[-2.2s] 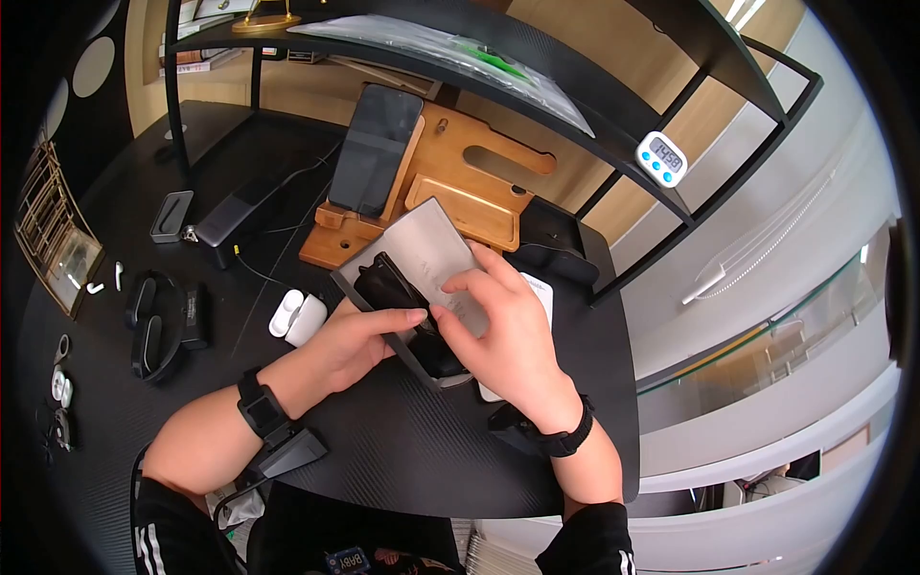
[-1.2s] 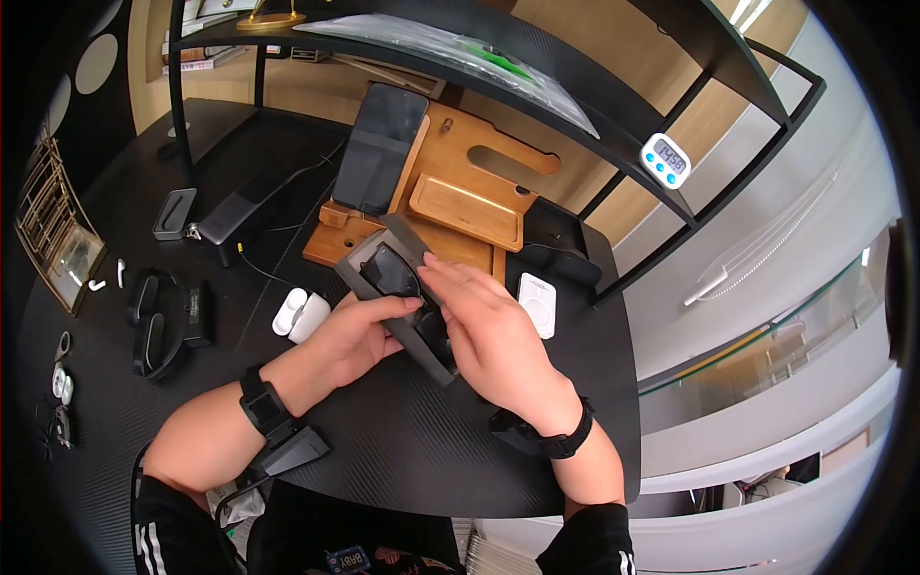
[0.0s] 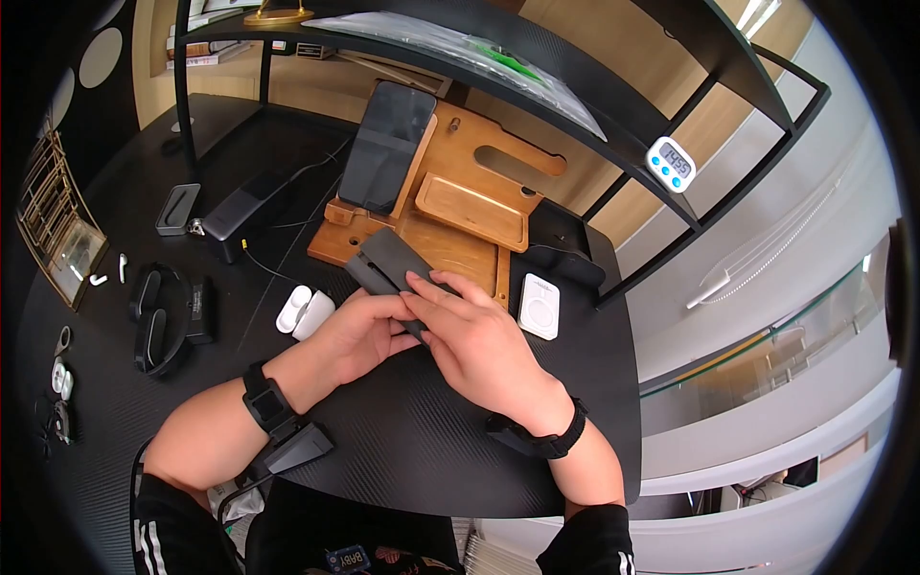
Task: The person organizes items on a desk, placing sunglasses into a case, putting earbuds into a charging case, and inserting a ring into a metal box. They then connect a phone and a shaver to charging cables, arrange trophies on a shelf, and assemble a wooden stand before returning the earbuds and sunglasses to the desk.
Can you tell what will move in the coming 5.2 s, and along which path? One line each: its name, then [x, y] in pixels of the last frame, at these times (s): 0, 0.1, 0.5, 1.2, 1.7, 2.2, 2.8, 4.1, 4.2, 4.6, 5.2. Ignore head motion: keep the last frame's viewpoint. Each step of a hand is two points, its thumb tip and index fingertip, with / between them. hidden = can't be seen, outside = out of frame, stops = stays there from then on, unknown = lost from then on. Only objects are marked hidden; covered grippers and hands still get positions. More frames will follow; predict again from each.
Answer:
gray glasses case: [407, 283] [407, 283] [405, 282] [403, 279] [410, 271] [501, 213] [498, 220] [483, 209] stops
left hand: [409, 305]/[420, 289] [408, 304]/[421, 295] [408, 305]/[421, 294] [407, 298]/[414, 270] [402, 289]/[410, 262] [408, 291]/[426, 272] [408, 291]/[426, 277] unknown
right hand: [437, 336]/[414, 297] [436, 337]/[412, 296] [430, 343]/[408, 295] [439, 339]/[438, 269] [451, 333]/[462, 253] [517, 269]/[544, 221] [518, 264]/[548, 221] [516, 263]/[525, 228] [508, 266]/[521, 226] [500, 274]/[519, 222] [507, 269]/[516, 231]

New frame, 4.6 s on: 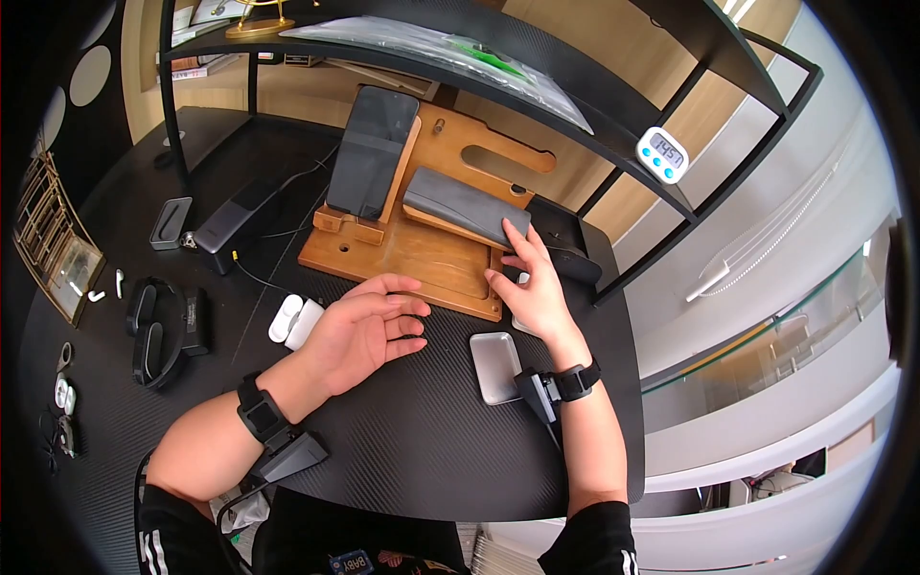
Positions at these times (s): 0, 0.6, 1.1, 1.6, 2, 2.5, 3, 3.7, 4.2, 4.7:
left hand: [394, 297]/[413, 285] [395, 297]/[414, 287] [395, 300]/[415, 286] [395, 298]/[413, 286] [396, 298]/[414, 287] [395, 300]/[414, 285] [395, 297]/[413, 286] [405, 306]/[413, 302] [409, 315]/[410, 313] [409, 324]/[407, 320]
right hand: [491, 275]/[508, 221] [498, 270]/[505, 231] [484, 284]/[486, 238] [474, 294]/[487, 236] [472, 298]/[487, 236] [468, 297]/[486, 232] [469, 299]/[487, 233] [429, 368]/[413, 297] [430, 353]/[415, 319] [425, 355]/[419, 332]

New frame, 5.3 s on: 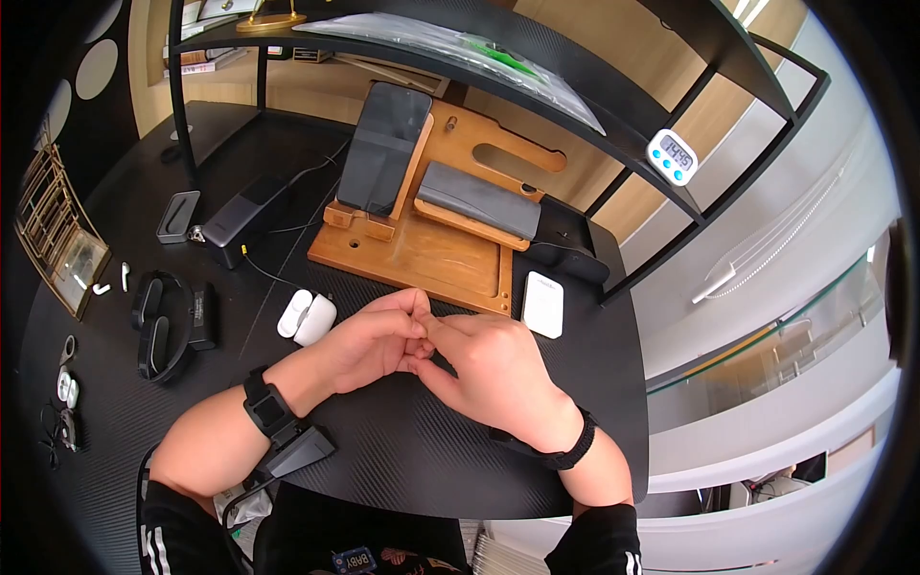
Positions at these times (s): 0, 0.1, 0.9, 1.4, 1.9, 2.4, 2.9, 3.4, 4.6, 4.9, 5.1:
black leather glasses pouch: [565, 241] [565, 241] [565, 241] [565, 241] [561, 234] [594, 244] [435, 409] [431, 446] [422, 324] [431, 323] [419, 312]
left hand: [422, 325]/[417, 321] [422, 325]/[417, 322] [426, 324]/[425, 328] [443, 342]/[448, 352] [446, 347]/[455, 357] [447, 350]/[460, 356] [453, 336]/[457, 319] [456, 396]/[465, 368] [407, 275]/[437, 280] [443, 333]/[448, 292] [440, 333]/[434, 280]
right hand: [428, 358]/[437, 341] [424, 360]/[436, 342] [429, 353]/[444, 338] [543, 266]/[571, 221] [564, 274]/[568, 258] [642, 247]/[639, 244] [556, 324]/[542, 328] [499, 330]/[490, 332] [456, 385]/[450, 280] [473, 352]/[455, 272] [478, 348]/[441, 277]

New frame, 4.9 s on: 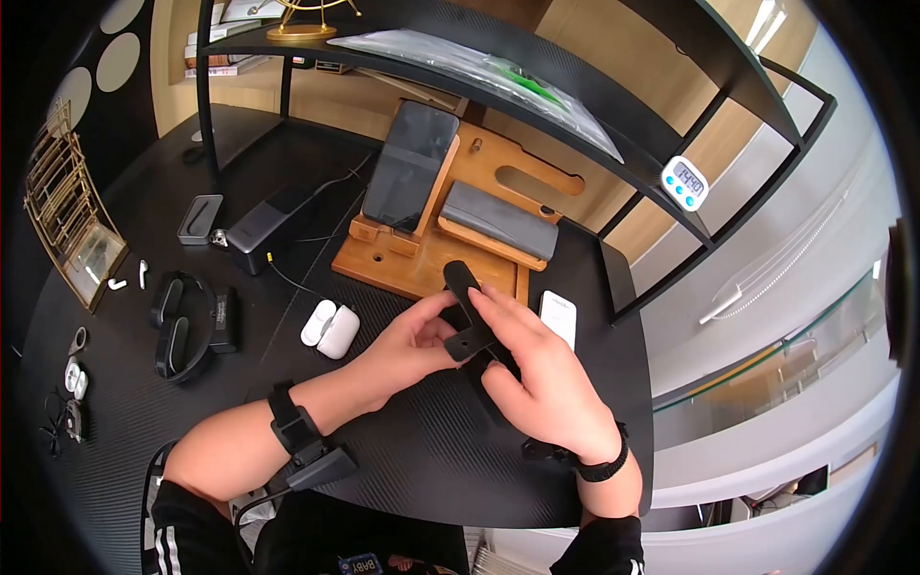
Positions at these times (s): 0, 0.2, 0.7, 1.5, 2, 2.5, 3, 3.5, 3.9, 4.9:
black leather glasses pouch: [480, 341] [469, 331] [458, 335] [405, 334] [376, 338] [378, 339] [388, 343] [397, 324] [374, 333] [427, 329]
black round-frame eyeglasses: [53, 418] [53, 418] [53, 418] [53, 418] [53, 418] [53, 418] [53, 418] [53, 418] [53, 418] [163, 310]
left hand: [467, 348]/[471, 309] [462, 348]/[458, 297] [445, 348]/[438, 266] [435, 306]/[411, 271] [425, 305]/[403, 271] [420, 305]/[406, 273] [429, 296]/[408, 268] [428, 282]/[417, 255] [435, 293]/[433, 258] [376, 278]/[398, 236]
right hand: [496, 366]/[483, 291] [501, 363]/[470, 295] [504, 351]/[480, 280] [513, 324]/[489, 261] [496, 326]/[484, 251] [479, 322]/[462, 270] [444, 303]/[432, 244] [77, 431]/[65, 410] [61, 395]/[56, 375] [281, 237]/[271, 242]

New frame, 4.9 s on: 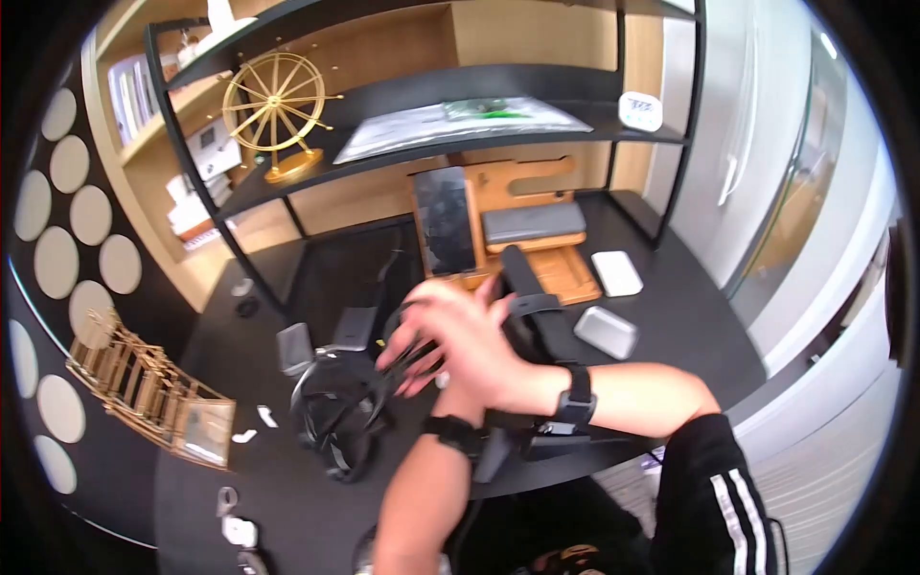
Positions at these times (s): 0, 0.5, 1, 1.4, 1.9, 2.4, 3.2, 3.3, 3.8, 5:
black leather glasses pouch: [536, 316] [546, 323] [554, 324] [552, 326] [552, 328] [553, 327] [555, 335] stops
black round-frame eyeglasses: [359, 395] [560, 275] [579, 281] [575, 296] [570, 307] [570, 319] [559, 315] [559, 315] [562, 322] hidden
left hand: [474, 311]/[470, 275] [513, 303]/[499, 282] [521, 300]/[497, 283] [525, 302]/[500, 282] [526, 304]/[501, 279] [531, 303]/[506, 278] [542, 308]/[519, 280] [541, 308]/[519, 281] [546, 307]/[521, 284] [553, 315]/[527, 287]
right hand: [414, 308]/[406, 316] [595, 274]/[597, 262] [606, 282]/[600, 259] [602, 295]/[598, 258] [598, 308]/[611, 252] [598, 315]/[595, 276] [581, 353]/[590, 270] [582, 354]/[589, 270] [582, 353]/[580, 278] [579, 349]/[562, 313]

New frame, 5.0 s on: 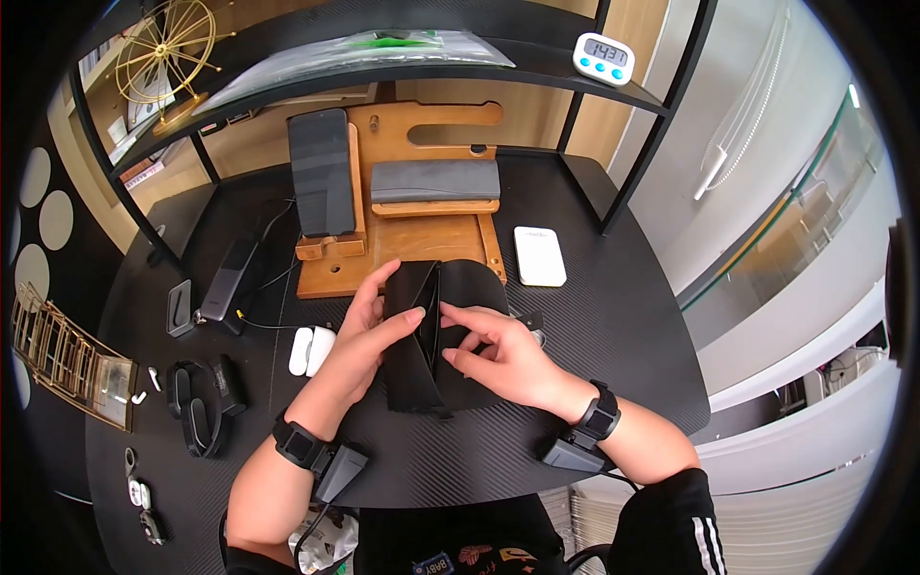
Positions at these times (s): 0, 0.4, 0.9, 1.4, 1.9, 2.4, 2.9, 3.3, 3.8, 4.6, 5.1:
black leather glasses pouch: [425, 338] [427, 336] [428, 332] [421, 310] [411, 299] [429, 323] [436, 331] [416, 307] [421, 313] [435, 327] [444, 333]
left hand: [417, 312]/[402, 265] [422, 315]/[403, 261] [425, 328]/[394, 256] [402, 306]/[364, 246] [382, 292]/[357, 248] [423, 330]/[387, 247] [447, 350]/[398, 254] [413, 317]/[361, 238] [413, 323]/[374, 244] [442, 348]/[392, 242] [448, 368]/[409, 253]
right hand: [454, 357]/[439, 306] [450, 367]/[432, 335] [452, 366]/[432, 348] [506, 303]/[512, 256] [475, 325]/[456, 311] [453, 340]/[466, 262] [456, 346]/[477, 262] [470, 322]/[466, 288] [475, 317]/[466, 294] [455, 346]/[452, 338] [459, 338]/[461, 338]

